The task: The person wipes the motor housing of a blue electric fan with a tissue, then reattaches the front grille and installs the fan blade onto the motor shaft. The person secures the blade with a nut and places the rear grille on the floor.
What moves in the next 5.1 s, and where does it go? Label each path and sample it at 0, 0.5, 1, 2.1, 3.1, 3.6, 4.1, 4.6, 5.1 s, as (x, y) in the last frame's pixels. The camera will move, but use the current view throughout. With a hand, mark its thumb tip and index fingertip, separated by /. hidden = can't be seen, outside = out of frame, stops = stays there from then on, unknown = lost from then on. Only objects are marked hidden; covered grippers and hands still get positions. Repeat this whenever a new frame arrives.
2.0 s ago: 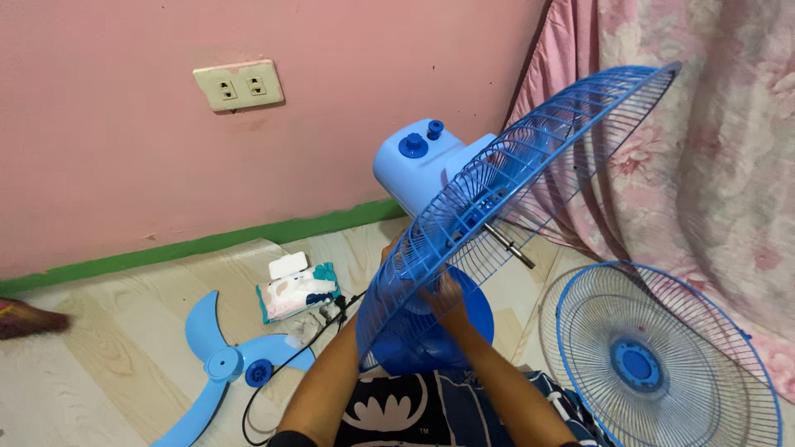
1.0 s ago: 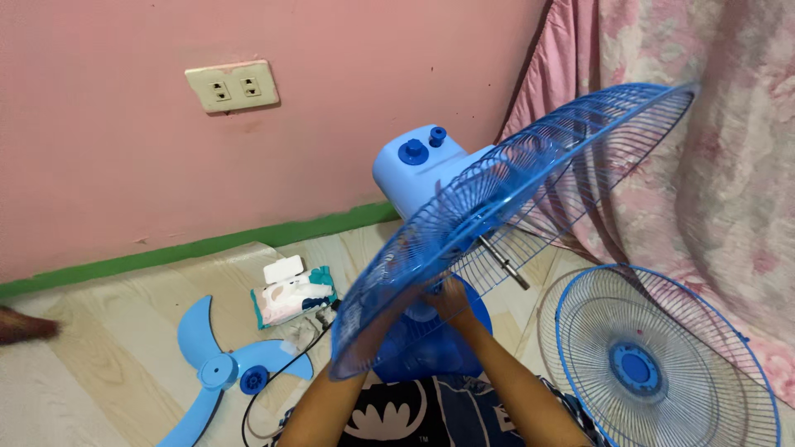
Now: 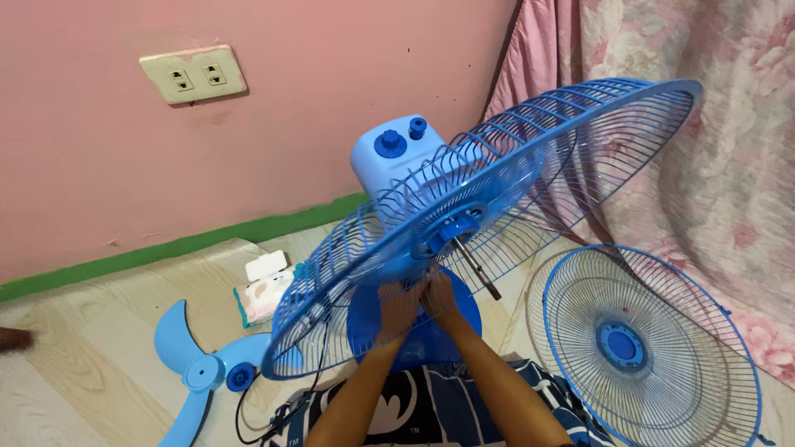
blue electric fan with rear grille: (450, 228) (435, 231) (441, 215) (441, 196) (441, 198) (434, 196) (449, 208) (442, 222) (445, 236)
left hand: (418, 288)/(428, 273) (421, 284)/(424, 275) (353, 280)/(357, 266) (233, 268)/(283, 239) (232, 251)/(285, 236) (226, 254)/(278, 233) (264, 177)/(300, 177) (356, 129)/(358, 112) (398, 144)/(406, 122)
right hand: (419, 278)/(422, 270) (415, 284)/(425, 268) (502, 265)/(501, 249) (613, 250)/(593, 240) (612, 252)/(594, 254) (618, 254)/(585, 241) (663, 173)/(612, 168) (546, 154)/(528, 145) (529, 151)/(508, 147)

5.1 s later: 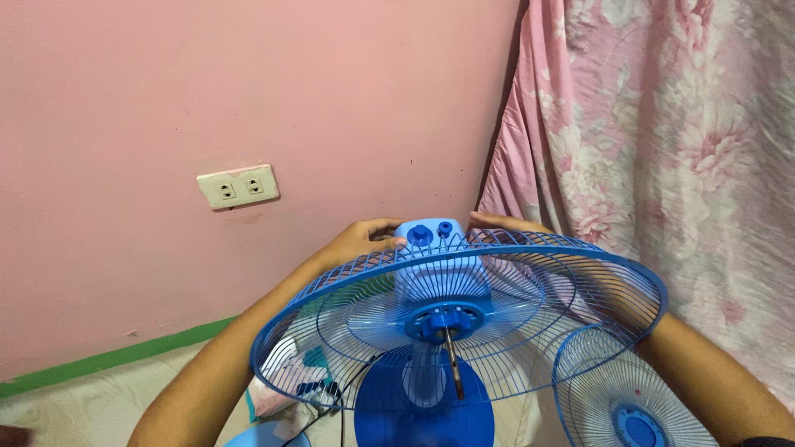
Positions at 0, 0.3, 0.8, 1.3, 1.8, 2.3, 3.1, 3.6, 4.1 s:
blue electric fan with rear grille: (443, 320) (442, 319) (441, 319) (441, 317) (439, 313) (442, 308) (444, 303) (445, 302) (446, 293)
left hand: (399, 243)/(405, 223) (403, 240)/(410, 226) (414, 240)/(419, 227) (417, 240)/(422, 231) (416, 241)/(421, 237) (411, 249)/(414, 249) (357, 238)/(370, 242) (262, 249)/(312, 249) (265, 293)/(298, 277)
right hand: (508, 248)/(491, 243) (489, 241)/(473, 237) (541, 259)/(522, 256) (545, 259)/(525, 258) (543, 252)/(524, 250) (546, 249)/(526, 248) (560, 244)/(534, 238) (672, 270)/(593, 258) (634, 295)/(615, 272)

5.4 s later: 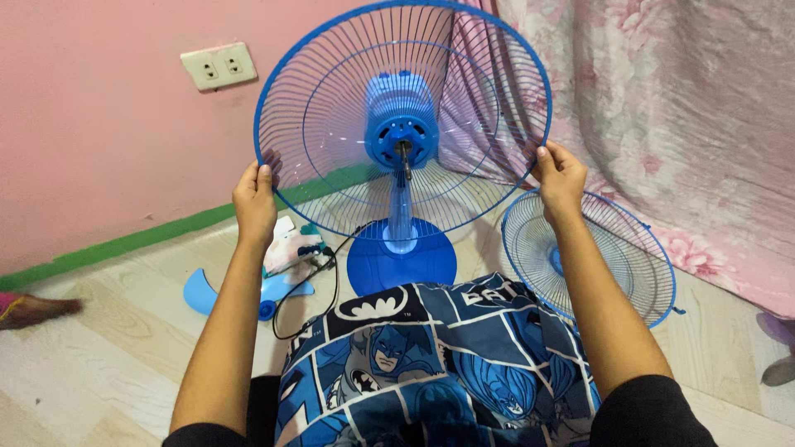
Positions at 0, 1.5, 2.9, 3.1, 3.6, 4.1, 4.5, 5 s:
blue electric fan with rear grille: (402, 142) (427, 139) stops
light blue three-wing fan blade: (232, 302) (232, 302) (239, 296) (241, 294) (221, 290) (195, 280) (193, 269) (233, 260)
left hand: (267, 166)/(273, 153) (271, 269)/(271, 263) (236, 301)/(230, 305) (239, 303)/(232, 307) (219, 303)/(209, 300) (188, 291)/(172, 284) (181, 279)/(165, 269) (221, 262)/(205, 256)
right hand: (540, 150)/(536, 140) (367, 250)/(362, 250) (256, 312)/(257, 289) (252, 311)/(259, 290) (237, 309)/(234, 288) (218, 301)/(219, 274) (216, 291)/(216, 259) (253, 284)/(255, 250)

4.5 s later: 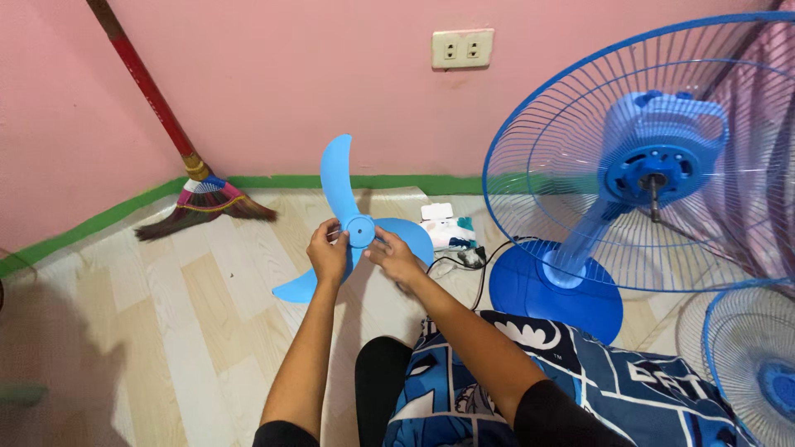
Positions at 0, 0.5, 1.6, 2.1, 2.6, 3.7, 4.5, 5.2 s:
light blue three-wing fan blade: (359, 231) (393, 235) (467, 285) (547, 298) (620, 294) (636, 267) (641, 268) (646, 263)
left hand: (345, 233)/(337, 221) (380, 231)/(369, 222) (445, 277)/(427, 263) (515, 288)/(494, 269) (578, 281)/(570, 254) (604, 276)/(602, 250) (606, 274)/(604, 250) (613, 264)/(608, 238)
right hand: (366, 254)/(374, 226) (398, 261)/(409, 231) (468, 300)/(485, 273) (552, 295)/(570, 285) (580, 293)/(642, 273) (592, 269)/(664, 262) (586, 267)/(670, 267) (586, 265)/(682, 261)

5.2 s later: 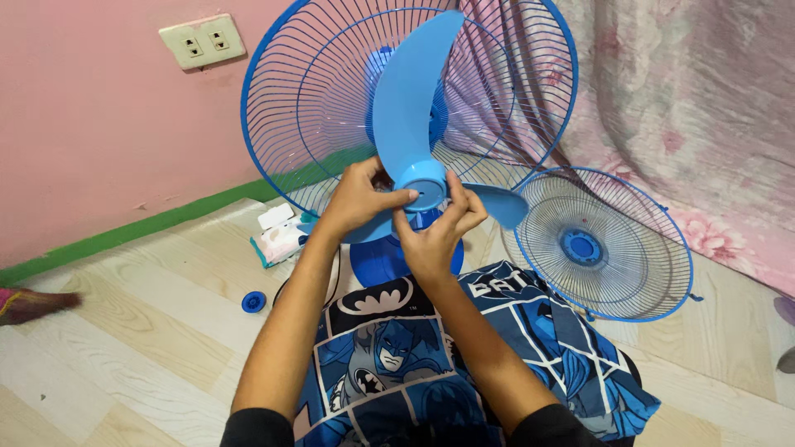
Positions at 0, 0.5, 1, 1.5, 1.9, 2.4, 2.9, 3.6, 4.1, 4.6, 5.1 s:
left hand: (414, 197)/(406, 176) (417, 198)/(414, 159) (420, 199)/(418, 159) (414, 198)/(399, 172) (391, 216)/(382, 203) (405, 196)/(401, 178) (407, 192)/(408, 178) (407, 192)/(407, 177) (413, 185)/(413, 177) stops
right hand: (398, 206)/(456, 174) (398, 209)/(448, 173) (395, 209)/(446, 178) (392, 203)/(447, 178) (393, 200)/(449, 177) (398, 198)/(446, 177) (399, 196)/(448, 174) (398, 198)/(447, 173) (416, 191)/(452, 171) stops

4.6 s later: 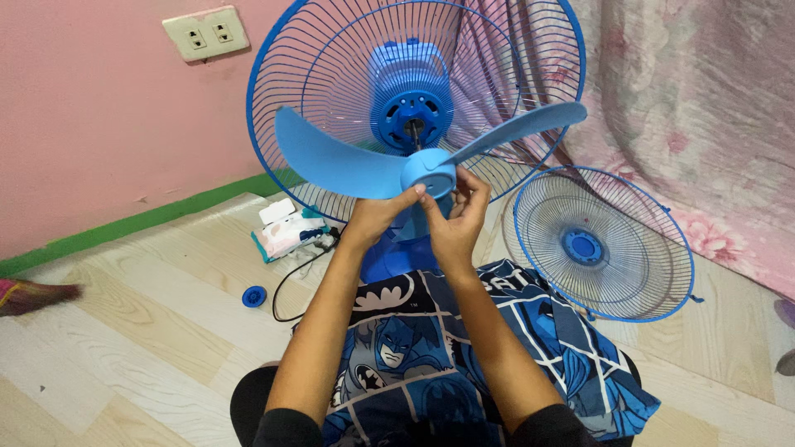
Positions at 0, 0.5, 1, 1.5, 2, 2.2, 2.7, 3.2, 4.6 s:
right hand: (420, 192)/(458, 170) (419, 191)/(456, 167) (416, 189)/(453, 165) (436, 182)/(451, 166) (439, 180)/(455, 166) (438, 181)/(456, 166) (441, 179)/(458, 166) (438, 179)/(456, 163) (434, 178)/(453, 162)

